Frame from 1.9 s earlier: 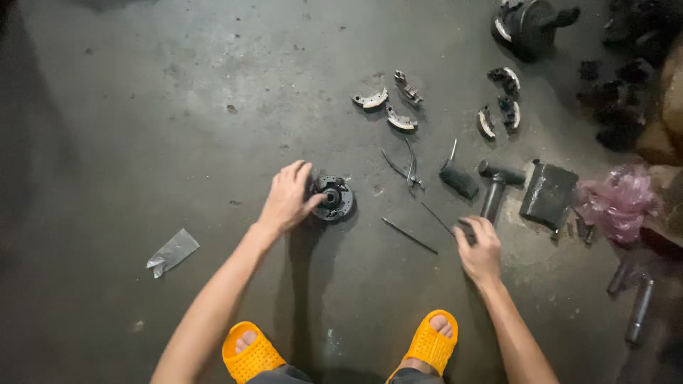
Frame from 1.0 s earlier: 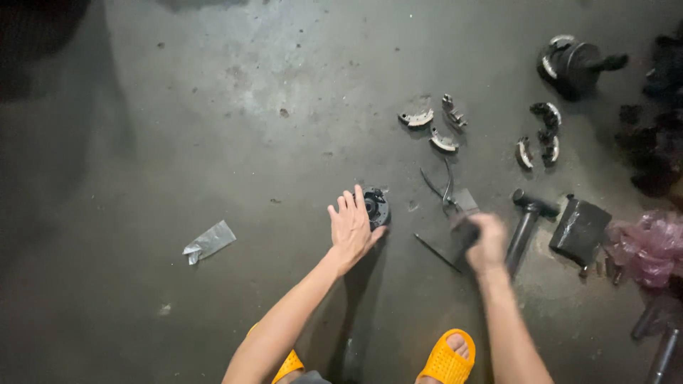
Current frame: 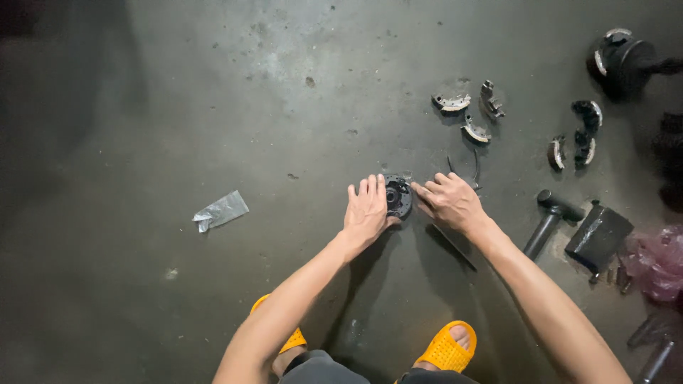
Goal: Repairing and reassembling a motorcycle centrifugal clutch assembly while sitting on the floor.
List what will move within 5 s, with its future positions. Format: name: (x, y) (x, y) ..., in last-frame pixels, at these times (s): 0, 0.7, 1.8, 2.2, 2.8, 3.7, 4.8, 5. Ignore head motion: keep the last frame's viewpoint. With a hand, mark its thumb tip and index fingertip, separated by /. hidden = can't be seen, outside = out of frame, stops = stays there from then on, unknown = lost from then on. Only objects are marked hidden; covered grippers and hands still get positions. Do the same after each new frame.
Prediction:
round black clutch hub plate: (393, 197) (396, 217) (394, 207) (398, 197) (396, 202) (395, 220) (392, 212) (392, 212)
left hand: (395, 222)/(380, 176) (406, 188)/(403, 193) (383, 175)/(391, 160) (406, 218)/(386, 174) (392, 227)/(387, 183) (403, 195)/(400, 200) (392, 175)/(393, 176) (380, 170)/(381, 169)
right hand: (419, 203)/(416, 186) (421, 213)/(418, 206) (440, 216)/(444, 205) (445, 204)/(449, 197) (415, 201)/(413, 189) (430, 214)/(419, 211) (436, 198)/(435, 194) (438, 201)/(436, 193)

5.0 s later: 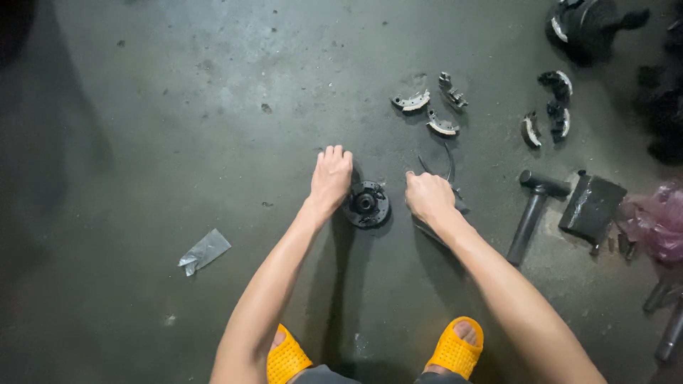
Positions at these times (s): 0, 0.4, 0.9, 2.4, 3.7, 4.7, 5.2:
round black clutch hub plate: (366, 204) (373, 192) (374, 195) (381, 211) (369, 208) (364, 217) (374, 223)
stubby black-handled screwdriver: hidden hidden hidden (454, 185) (467, 199) stops
black hammer: (534, 206) (534, 206) (534, 206) (534, 206) (496, 226) (375, 236) (494, 225)
left hand: (346, 163)/(347, 162) (379, 213)/(360, 164) (372, 219)/(363, 176) (379, 187)/(378, 187) (368, 232)/(352, 180) (370, 241)/(355, 191) (375, 251)/(366, 203)
right hand: (413, 184)/(412, 176) (407, 191)/(406, 176) (395, 190)/(391, 180) (451, 180)/(462, 175) (484, 236)/(483, 243) (383, 261)/(385, 230) (481, 246)/(500, 229)

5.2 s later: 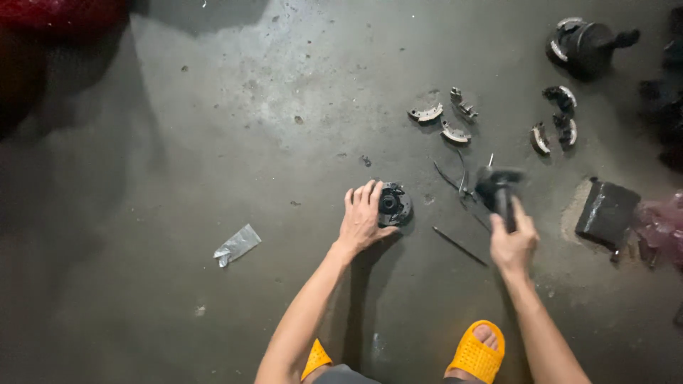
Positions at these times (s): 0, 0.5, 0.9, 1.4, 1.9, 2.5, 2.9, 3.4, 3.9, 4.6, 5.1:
round black clutch hub plate: (390, 204) (373, 194) (373, 194) (373, 194) (373, 194) (370, 189) (372, 189) (374, 187) (381, 204) (373, 197) (377, 194)
black hammer: (504, 197) (521, 191) (521, 191) (521, 191) (521, 191) (472, 197) (382, 189) (383, 192) (398, 202) (375, 201) (386, 198)
left hand: (392, 230)/(380, 181) (350, 193)/(349, 185) (355, 194)/(349, 194) (340, 174)/(338, 172) (337, 179)/(336, 168) (382, 209)/(359, 166) (387, 211)/(362, 161) (387, 208)/(363, 161) (375, 229)/(376, 177) (383, 220)/(357, 173) (387, 218)/(364, 170)
right hand: (493, 219)/(510, 201) (452, 202)/(455, 192) (397, 192)/(401, 183) (375, 159)/(377, 156) (450, 153)/(458, 146) (465, 213)/(481, 195) (390, 212)/(386, 181) (394, 217)/(387, 186) (404, 227)/(405, 195) (386, 223)/(383, 195) (396, 225)/(395, 198)

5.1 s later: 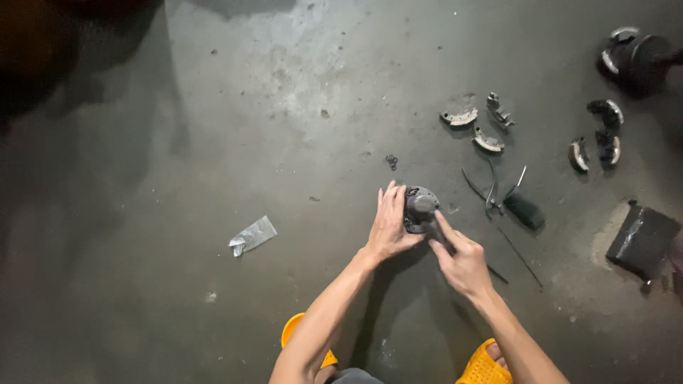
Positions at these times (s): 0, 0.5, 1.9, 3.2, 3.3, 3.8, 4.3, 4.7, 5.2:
round black clutch hub plate: (415, 211) (419, 206) (419, 196) (381, 196) (382, 200) (385, 207) (384, 203) (372, 205) (398, 223)
dark ring of clutch shoes: hidden hidden hidden (423, 198) (427, 196) (424, 204) (425, 202) (431, 183) (416, 136)
black hammer: (428, 217) (439, 216) (448, 207) (561, 223) stops
left hand: (422, 236)/(405, 185) (424, 229)/(408, 182) (432, 230)/(406, 169) (398, 200)/(374, 178) (407, 217)/(378, 176) (406, 221)/(379, 188) (404, 224)/(375, 182) (382, 208)/(360, 179) (391, 201)/(392, 224)
right hand: (434, 245)/(436, 217) (442, 242)/(446, 215) (452, 234)/(461, 204) (422, 214)/(425, 201) (427, 213)/(430, 201) (428, 203)/(431, 203) (429, 201)/(429, 201) (430, 192)/(431, 181) (454, 195)/(460, 179)

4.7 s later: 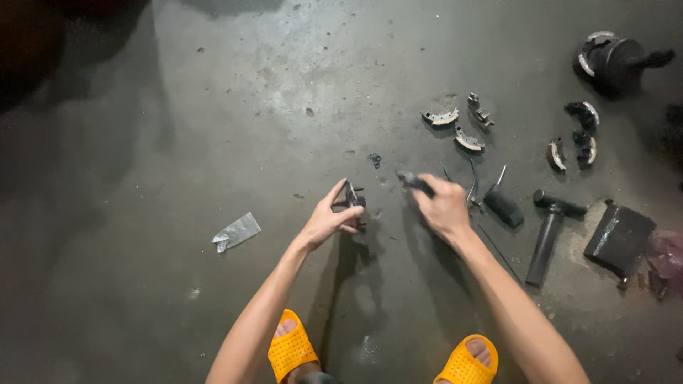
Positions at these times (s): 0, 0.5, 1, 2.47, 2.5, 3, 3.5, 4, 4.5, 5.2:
round black clutch hub plate: (353, 206) (380, 224) (391, 201) (394, 202) (393, 202) (395, 201) (390, 199) (382, 201) (386, 203) (399, 207)
dark ring of clutch shoes: (416, 183) (400, 144) stops
curved clutch shoe with pale lining: (556, 155) (556, 155) (556, 155) (556, 155) (556, 155) (554, 149) (438, 213) (409, 220) (408, 218) hidden
curved clutch shoe with pale lining: (586, 148) (586, 148) (586, 148) (586, 148) (586, 148) (586, 148) (586, 148) (586, 148) (586, 148) (568, 158)
left hand: (364, 209)/(344, 179) (374, 201)/(376, 225) (390, 207)/(389, 200) (391, 211)/(398, 201) (390, 211)/(398, 201) (395, 211)/(397, 198) (387, 206)/(390, 197) (382, 207)/(384, 198) (389, 216)/(384, 203) (393, 224)/(396, 202)
right hand: (413, 193)/(413, 181) (438, 195)/(444, 179) (403, 225)/(398, 220) (406, 212)/(411, 207) (407, 211)/(410, 207) (543, 155)/(571, 138) (431, 219)/(438, 198) (404, 227)/(408, 205) (407, 226)/(417, 200) (557, 166)/(577, 155)

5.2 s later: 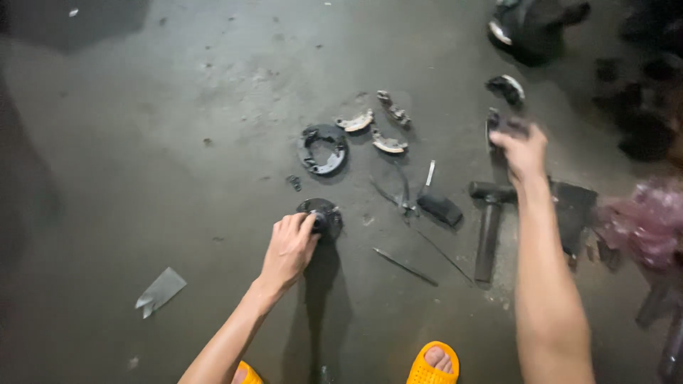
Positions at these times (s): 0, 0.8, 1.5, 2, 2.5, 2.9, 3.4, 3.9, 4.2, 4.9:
round black clutch hub plate: (320, 219) (304, 222) (311, 233) (304, 240) (293, 245) (291, 244) (291, 259) (305, 242) (302, 245) (310, 244)
curved clutch shoe with pale lining: hidden hidden (274, 228) (270, 234) (259, 236) (259, 234) (253, 244) (297, 224) (292, 228) hidden
curved clutch shoe with pale lining: (502, 127) (332, 239) (313, 271) (311, 281) (296, 282) (296, 280) (296, 286) (287, 270) (283, 261) hidden
curved clutch shoe with pale lining: (508, 90) (508, 90) (508, 90) (486, 116) (330, 257) (315, 257) (303, 243) (320, 242) (320, 244) hidden
left hand: (317, 238)/(315, 215) (302, 227)/(303, 222) (309, 243)/(309, 232) (307, 253)/(306, 236) (291, 249)/(293, 240) (292, 247)/(292, 242) (286, 250)/(288, 243) (308, 249)/(288, 222) (274, 267)/(269, 254) (309, 265)/(328, 230)
right hand: (490, 138)/(511, 121) (328, 250)/(324, 227) (510, 124)/(528, 112) (487, 123)/(499, 110) (332, 265)/(324, 241) (317, 267)/(311, 245) (347, 231)/(349, 209) (350, 244)/(360, 218) (334, 250)/(331, 220) (352, 243)/(354, 216)

